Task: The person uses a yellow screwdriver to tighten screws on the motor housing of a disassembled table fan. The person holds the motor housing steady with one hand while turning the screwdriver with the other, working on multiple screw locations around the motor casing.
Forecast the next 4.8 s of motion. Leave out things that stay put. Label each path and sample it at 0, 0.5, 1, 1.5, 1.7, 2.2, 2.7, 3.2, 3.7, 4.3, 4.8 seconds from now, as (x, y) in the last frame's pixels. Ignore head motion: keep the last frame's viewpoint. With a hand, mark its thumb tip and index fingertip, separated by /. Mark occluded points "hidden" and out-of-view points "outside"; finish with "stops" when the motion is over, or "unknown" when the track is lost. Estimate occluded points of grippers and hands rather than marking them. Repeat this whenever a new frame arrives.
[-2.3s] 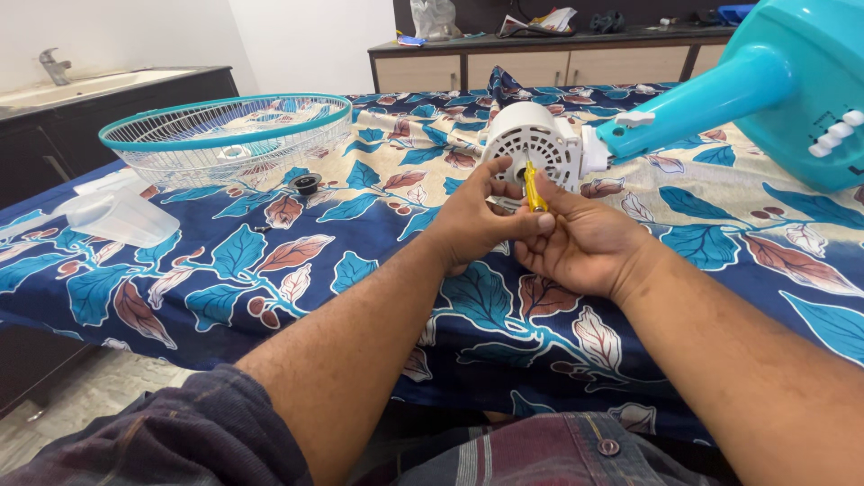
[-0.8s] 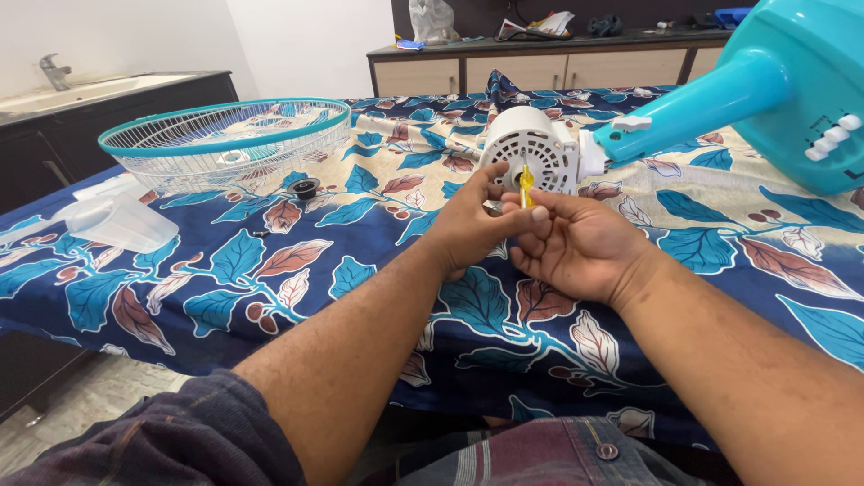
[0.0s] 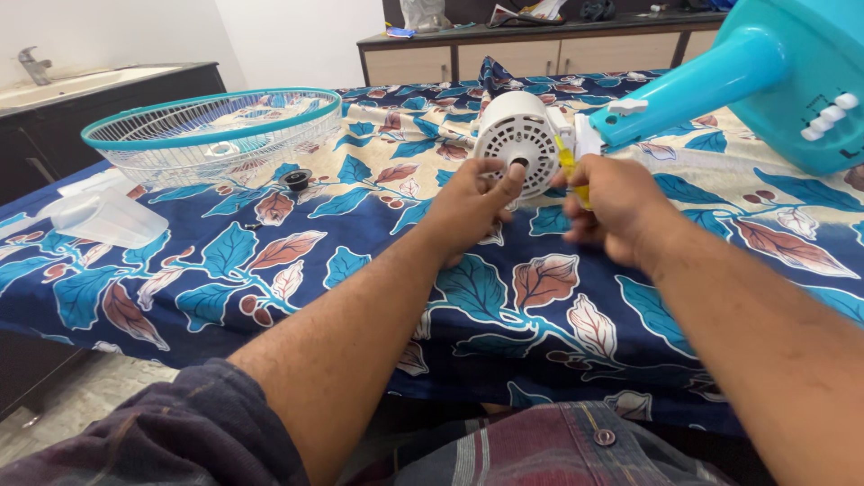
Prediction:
yellow screwdriver: (567, 162) (558, 156) (545, 147) (557, 151) (593, 143) (584, 152) (580, 149) (557, 178) (555, 175) (561, 186) (546, 190)
left hand: (518, 174)/(500, 172) (521, 166)/(525, 190) (523, 168)/(522, 197) (524, 166)/(525, 194) (513, 164)/(504, 189) (525, 149)/(511, 149) (507, 151)/(492, 161) (321, 199)/(294, 197) (311, 206)/(280, 199) (464, 174)/(435, 116) (496, 177)/(499, 175)
right hand: (578, 172)/(556, 183) (551, 163)/(558, 151) (553, 157)/(558, 146) (576, 153)/(574, 160) (597, 148)/(602, 164) (584, 156)/(587, 187) (581, 157)/(585, 186) (560, 177)/(582, 208) (557, 178)/(580, 209) (552, 202)/(572, 189) (544, 208)/(566, 186)

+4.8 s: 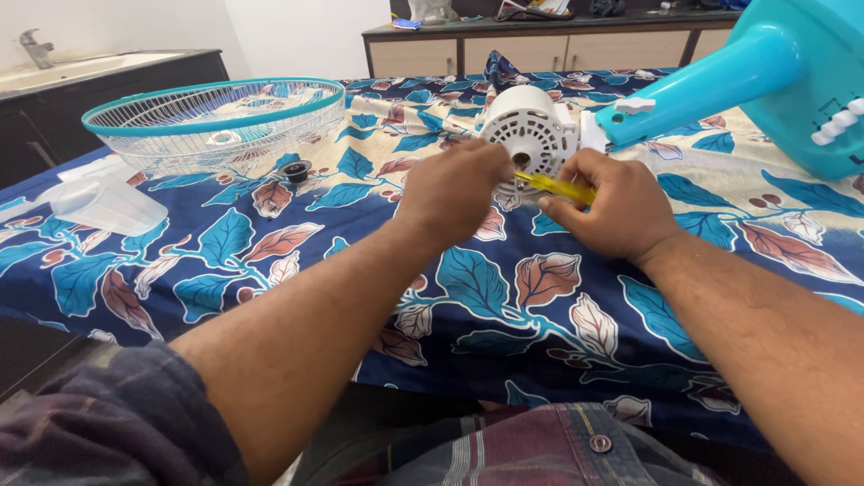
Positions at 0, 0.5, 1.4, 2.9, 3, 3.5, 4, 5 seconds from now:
yellow screwdriver: (551, 185) (384, 170) hidden (414, 195) stops
teal table fan body with white motor: (701, 89) (701, 89) (701, 89) (714, 82) (713, 78) (716, 79) (726, 77) (706, 85)
left hand: (500, 171)/(503, 170) (368, 188)/(354, 184) outside/(405, 7) (536, 184)/(519, 190) stops
right hand: (548, 204)/(571, 181) (569, 189)/(590, 179) (496, 100)/(360, 174) (610, 114)/(632, 101) (602, 113)/(632, 105) (669, 101)/(653, 80) (622, 109)/(637, 93) (633, 112)/(624, 92)

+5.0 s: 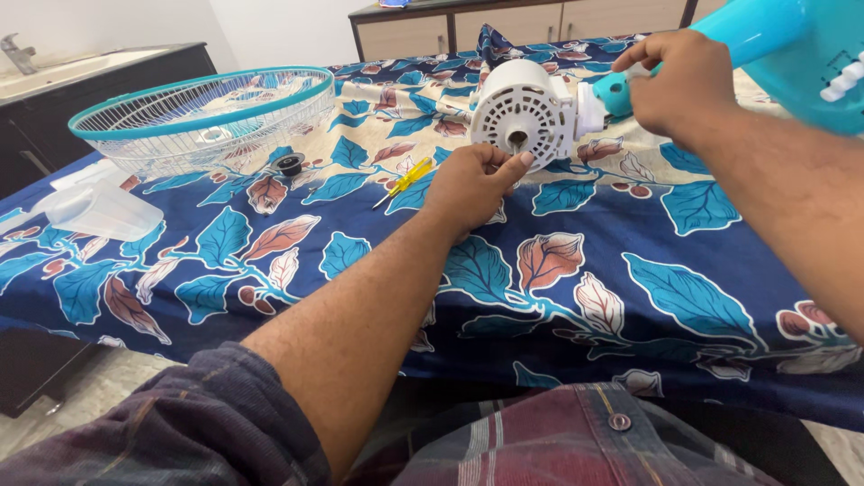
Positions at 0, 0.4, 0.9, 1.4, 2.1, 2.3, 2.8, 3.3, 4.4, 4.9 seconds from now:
teal table fan body with white motor: (709, 47) (701, 50) (692, 55) (712, 35) (706, 47) (715, 34) (714, 48) (712, 43) (708, 45) (693, 56)
right hand: (631, 81)/(621, 60) (655, 45)/(682, 44) (672, 53)/(677, 35) (613, 76)/(628, 59) (638, 55)/(684, 56) (623, 74)/(658, 73) (653, 78)/(663, 43) (628, 81)/(633, 69) (621, 84)/(630, 70) (634, 54)/(662, 50)

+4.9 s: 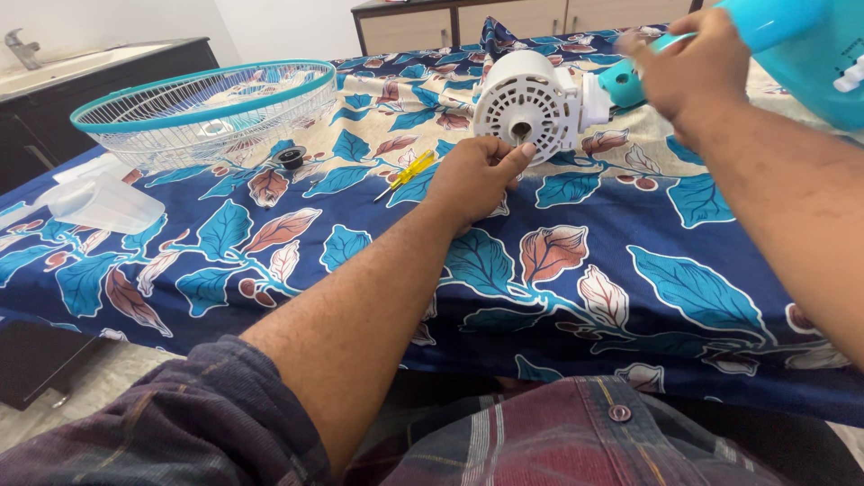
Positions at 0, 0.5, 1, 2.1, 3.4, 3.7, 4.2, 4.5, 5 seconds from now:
yellow screwdriver: (409, 173) (409, 173) (409, 173) (518, 95) (699, 115) (670, 122) (632, 124) (624, 141) (571, 161)
teal table fan body with white motor: (702, 43) (704, 41) (705, 48) (708, 44) (687, 64) (671, 51) (648, 40) (649, 44) (662, 31)
left hand: (534, 151)/(521, 168) (532, 150)/(521, 166) (533, 152)/(520, 167) (504, 117)/(504, 118) (526, 106)/(542, 138) (499, 103)/(519, 123) (470, 98)/(481, 127) (486, 122)/(489, 144) (440, 83)/(395, 81)
right hand: (640, 44)/(669, 40) (684, 68)/(668, 69) (601, 150)/(589, 149) (605, 106)/(593, 142) (722, 38)/(708, 70) (711, 11)/(693, 48) (649, 7)/(630, 49) (649, 18)/(623, 64) (580, 133)/(588, 108)

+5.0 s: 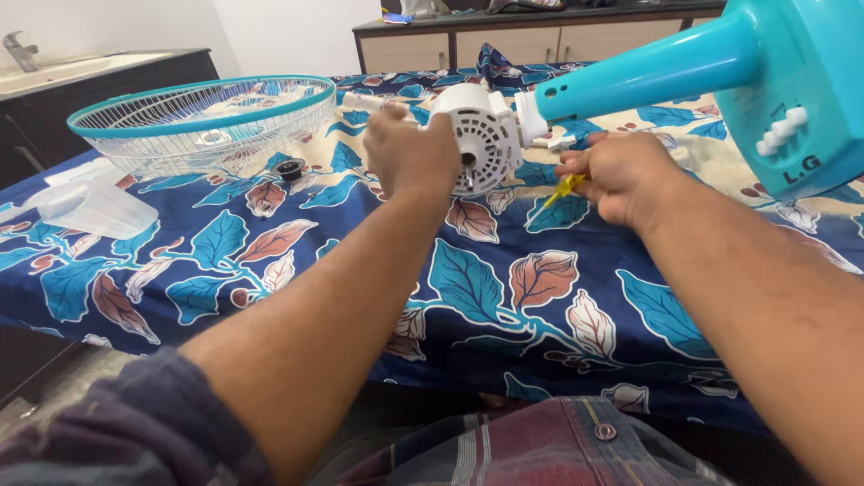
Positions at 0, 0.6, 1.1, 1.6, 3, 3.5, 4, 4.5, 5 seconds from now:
yellow screwdriver: (563, 190) (623, 34) (565, 43) (556, 47) (538, 67) (552, 75) (537, 81) (555, 52) (559, 53)
teal table fan body with white motor: (648, 73) (641, 76) (667, 72) (665, 70) (648, 84) (647, 85) (644, 84) (669, 77) (667, 73)
left hand: (440, 115)/(397, 111) (526, 178)/(530, 112) (520, 183)/(527, 115) (519, 180)/(528, 112) (530, 49)/(538, 31) (554, 62)/(547, 45) (536, 43)/(507, 58) (587, 59)/(550, 52) (519, 159)/(492, 103)
right hand: (572, 164)/(580, 140) (610, 12)/outside (556, 29)/(582, 13) (547, 33)/(557, 19) (616, 137)/(606, 67) (606, 139)/(598, 67) (610, 141)/(601, 68) (553, 64)/(568, 54) (552, 56)/(570, 25)

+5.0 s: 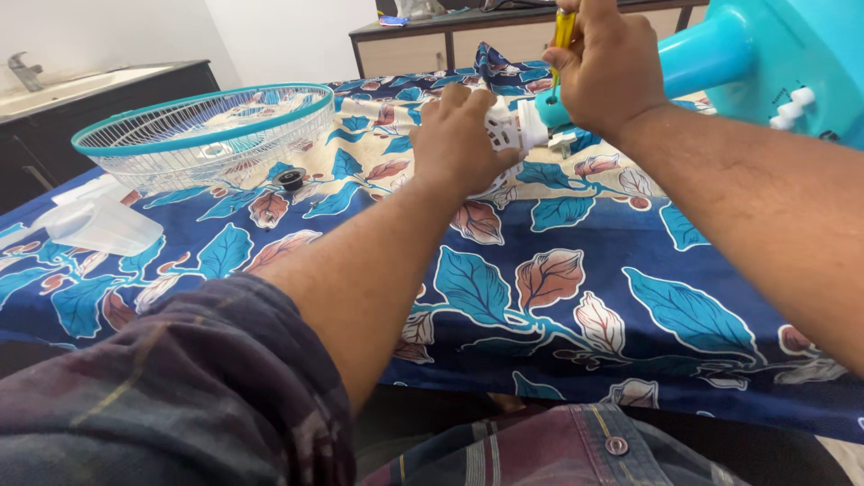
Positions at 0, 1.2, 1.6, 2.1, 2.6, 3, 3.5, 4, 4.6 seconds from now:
teal table fan body with white motor: (672, 65) (687, 62) (694, 52) (698, 47) stops
right hand: (553, 50)/(570, 17) (548, 23)/(557, 4) (556, 26)/outside (568, 25)/outside (564, 22)/outside (547, 25)/(556, 0) (558, 27)/outside (562, 26)/outside (561, 21)/outside

